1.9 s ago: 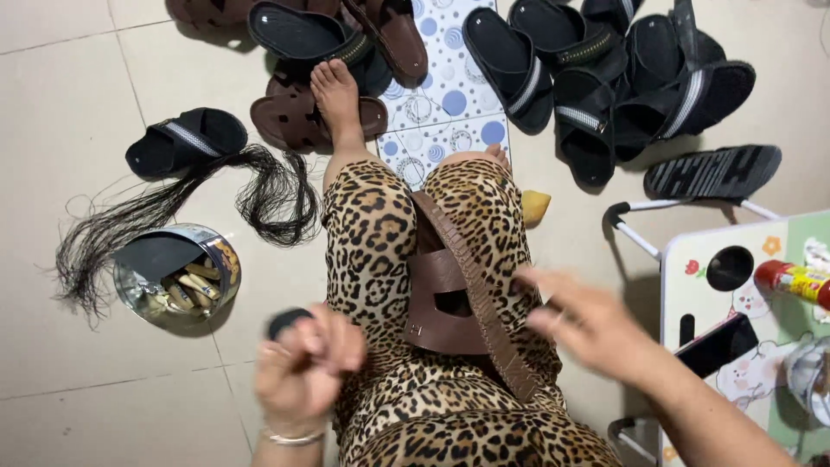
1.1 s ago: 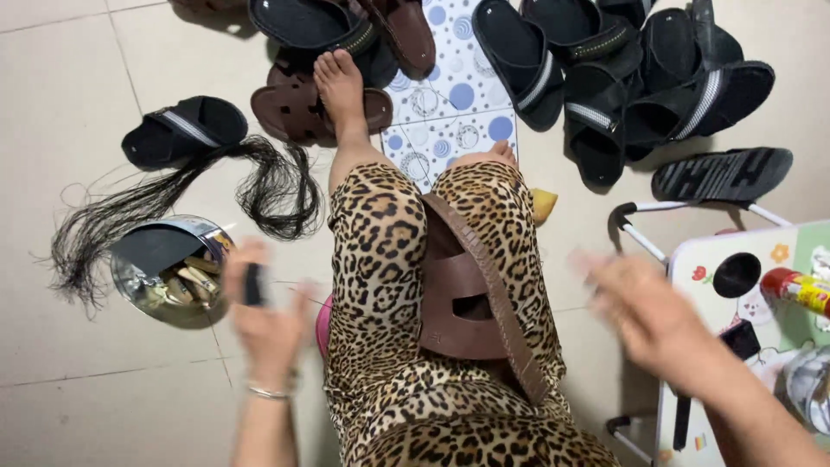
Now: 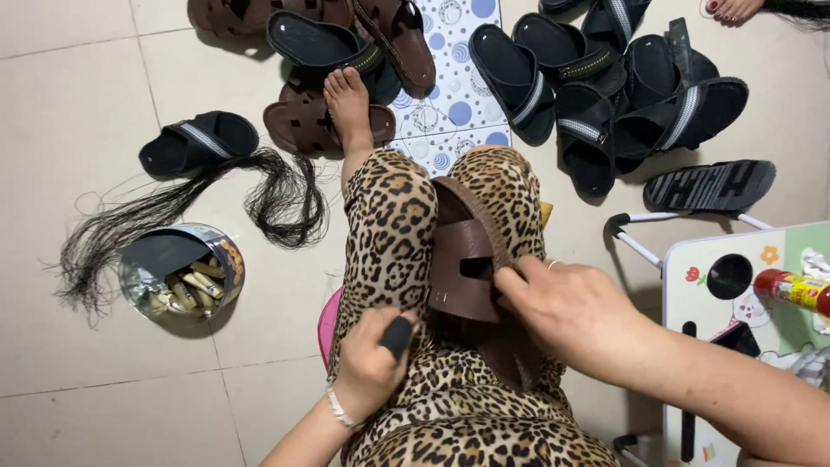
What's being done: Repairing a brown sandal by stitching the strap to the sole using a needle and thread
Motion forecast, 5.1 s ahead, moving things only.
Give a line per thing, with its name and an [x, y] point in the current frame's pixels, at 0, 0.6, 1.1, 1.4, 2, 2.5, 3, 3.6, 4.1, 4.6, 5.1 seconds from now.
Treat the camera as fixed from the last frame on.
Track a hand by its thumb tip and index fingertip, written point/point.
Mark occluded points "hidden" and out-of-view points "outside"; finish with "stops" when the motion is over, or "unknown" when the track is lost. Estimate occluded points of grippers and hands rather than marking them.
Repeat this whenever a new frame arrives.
brown sandal: [477, 279] [469, 281] [470, 283] [470, 283] [470, 283] [470, 283] [470, 283] [473, 269] [468, 257] [465, 276] [458, 286]
stitching awl needle: [512, 272] hidden hidden hidden hidden [533, 290] [549, 237] [514, 286] [500, 282] [505, 277] hidden
left hand: [426, 329]/[415, 312] [466, 323]/[464, 312] [412, 342]/[420, 318] [406, 339]/[420, 325] [229, 318]/[231, 305] [446, 398]/[464, 342] [422, 383]/[392, 399] [488, 331]/[455, 244] [505, 320]/[459, 241] [402, 331]/[399, 326] [466, 310]/[464, 272]
right hand: [525, 301]/[516, 278] [537, 310]/[513, 288] [560, 362]/[579, 378] [531, 368]/[535, 376] [530, 138]/[505, 132] [531, 299]/[516, 263] [533, 239]/[542, 277] [549, 306]/[503, 281] [540, 300]/[519, 275] [529, 294]/[519, 271] [503, 276]/[485, 264]

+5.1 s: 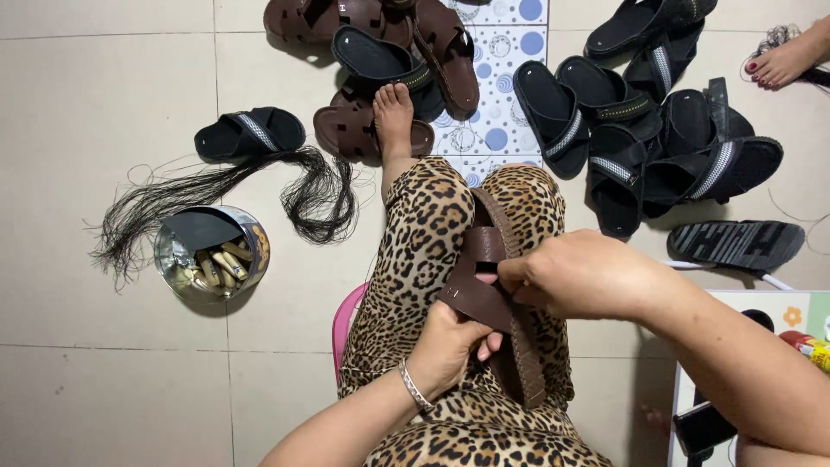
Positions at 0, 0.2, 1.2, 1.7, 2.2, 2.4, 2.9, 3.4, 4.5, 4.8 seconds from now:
brown sandal: [493, 296] [499, 298] [494, 287] [494, 287] [494, 287] [494, 287] [494, 287] [494, 287] [491, 267] [498, 280]
stitching awl needle: hidden hidden hidden hidden hidden [547, 339] [581, 266] [595, 259] [515, 291] [519, 297]
left hand: [492, 324]/[493, 288] [486, 323]/[490, 316] [422, 327]/[435, 317] [318, 311]/[311, 298] [450, 379]/[428, 398] [440, 369]/[448, 309] [425, 398]/[404, 411] [433, 290]/[442, 289] [498, 317]/[503, 311] [489, 294]/[474, 302]
right hand: [533, 295]/[516, 281] [589, 336]/[535, 296] [566, 378]/[579, 391] [733, 239]/[739, 237] [620, 263]/[617, 238] [537, 342]/[530, 317] [561, 251]/[566, 293] [554, 275]/[553, 243] [545, 311]/[545, 285] [542, 313]/[554, 303]

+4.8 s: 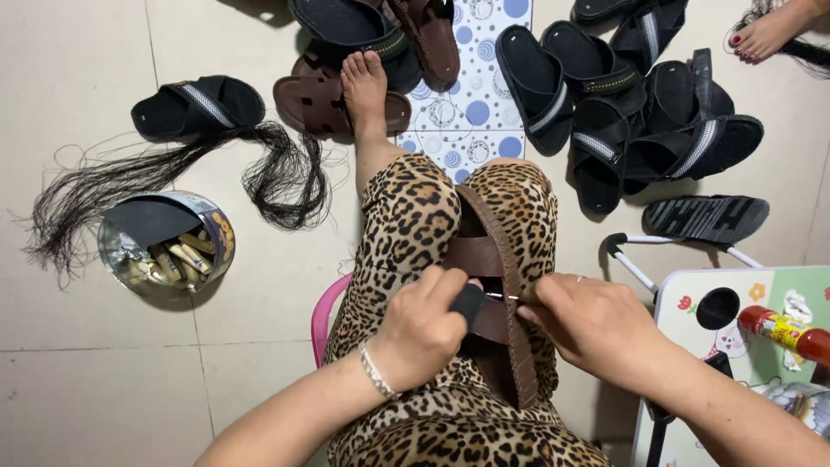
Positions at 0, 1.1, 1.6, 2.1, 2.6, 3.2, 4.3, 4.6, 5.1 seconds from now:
brown sandal: [493, 293] [518, 300] [494, 289] [510, 303] [510, 303] [510, 303] [503, 289] [507, 301] [507, 301]
stitching awl needle: [508, 297] [538, 303] [514, 309] [507, 305] [556, 310] [499, 302] [505, 297] [507, 304] [616, 330]
black stitching thread strand: hidden hidden hidden [473, 299] [488, 293] [480, 300] [488, 294] [490, 293] hidden
left hand: [479, 299]/[464, 308] [492, 313]/[499, 279] [490, 318]/[490, 290] [471, 305]/[451, 243] [465, 300]/[467, 249] [477, 312]/[464, 248] [492, 351]/[495, 341] [476, 305]/[484, 287] [475, 304]/[488, 272]
right hand: [532, 314]/[546, 304] [571, 333]/[538, 300] [553, 333]/[527, 296] [522, 313]/[525, 290] [587, 338]/[551, 296] [521, 308]/[535, 296] [519, 313]/[521, 284] [523, 315]/[527, 289] [595, 341]/[578, 294]

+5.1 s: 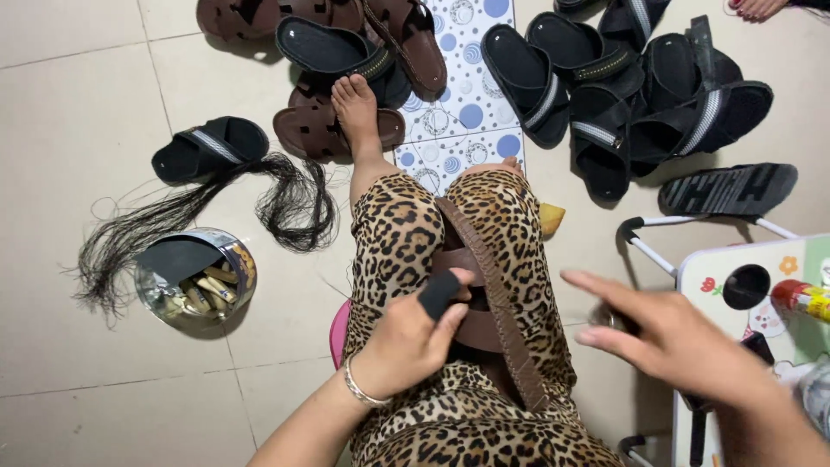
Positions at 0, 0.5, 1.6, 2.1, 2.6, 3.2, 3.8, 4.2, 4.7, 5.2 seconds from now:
brown sandal: [490, 305] [485, 306] [465, 314] [465, 314] [465, 314] [465, 314] [486, 295] [479, 289] [482, 289] [465, 289]
stitching awl needle: [610, 319] [555, 320] hidden hidden hidden [544, 287] [500, 297] [502, 292] [496, 292] [547, 292]
black stitching thread strand: hidden hidden hidden hidden hidden [396, 303] [287, 284] stops
left hand: [458, 310]/[466, 277] [476, 323]/[503, 279] [379, 311]/[378, 281] [329, 284]/[356, 291] [301, 246]/[310, 246] [259, 291]/[249, 289] [501, 323]/[470, 240] [470, 311]/[450, 323] [467, 306]/[467, 295] [439, 294]/[436, 273]
right hand: [590, 333]/[568, 286] [523, 326]/[516, 326] [613, 240]/[611, 236] [508, 327]/[497, 297] [515, 266]/[515, 295] [561, 307]/[515, 279] [540, 316]/[522, 291] [515, 302]/[507, 278] [526, 305]/[504, 262] [541, 309]/[551, 328]

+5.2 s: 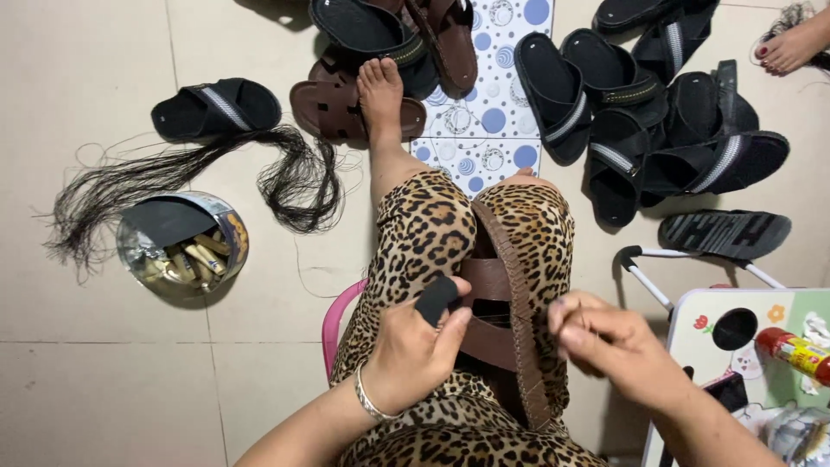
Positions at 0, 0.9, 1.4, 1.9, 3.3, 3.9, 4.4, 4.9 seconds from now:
stitching awl needle: [571, 327] [584, 286] [591, 265] [616, 298] [522, 307] [605, 310] [507, 322] [545, 296]
black stitching thread strand: [306, 275] [410, 290] [465, 298] [302, 282] [308, 308] [306, 311] [334, 299] [403, 300]
left hand: [463, 312]/[463, 288] [403, 322]/[432, 318] [316, 192]/[347, 205] [229, 256]/[226, 275] [489, 326]/[491, 310] [508, 325]/[516, 266] [489, 334]/[492, 286] [401, 320]/[430, 316]
right hand: [563, 343]/[569, 364] [660, 277]/[666, 251] [589, 264]/[582, 302] [604, 320]/[572, 273] [541, 311]/[540, 291] [588, 319]/[573, 307] [521, 335]/[504, 320] [675, 261]/[680, 240]

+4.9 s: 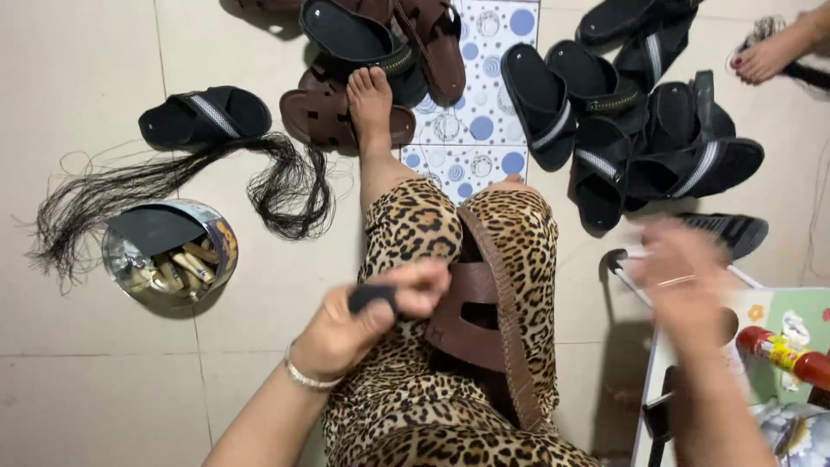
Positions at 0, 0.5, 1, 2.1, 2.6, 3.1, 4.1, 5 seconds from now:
brown sandal: [486, 319] [486, 319] [486, 319] [486, 319] [501, 307] [499, 305] [492, 304] [502, 310]
stitching awl needle: [532, 297] [569, 271] [507, 334] [579, 327] [537, 321] [526, 315] [526, 306] [533, 316]
black stitching thread strand: [390, 301] [452, 302] [329, 294] [321, 314] [321, 314] [321, 314] hidden hidden
left hand: [389, 321]/[417, 316] [302, 192]/[332, 207] [225, 288]/[253, 318] [463, 314]/[443, 255] [503, 352]/[511, 263] [513, 351]/[512, 260] [482, 380]/[482, 376] [488, 328]/[490, 283]
right hand: [659, 261]/[663, 241] [562, 261]/[553, 302] [487, 341]/[513, 256] [578, 343]/[563, 299] [573, 355]/[535, 317] [543, 332]/[543, 313] [540, 326]/[539, 308] [565, 345]/[542, 299]

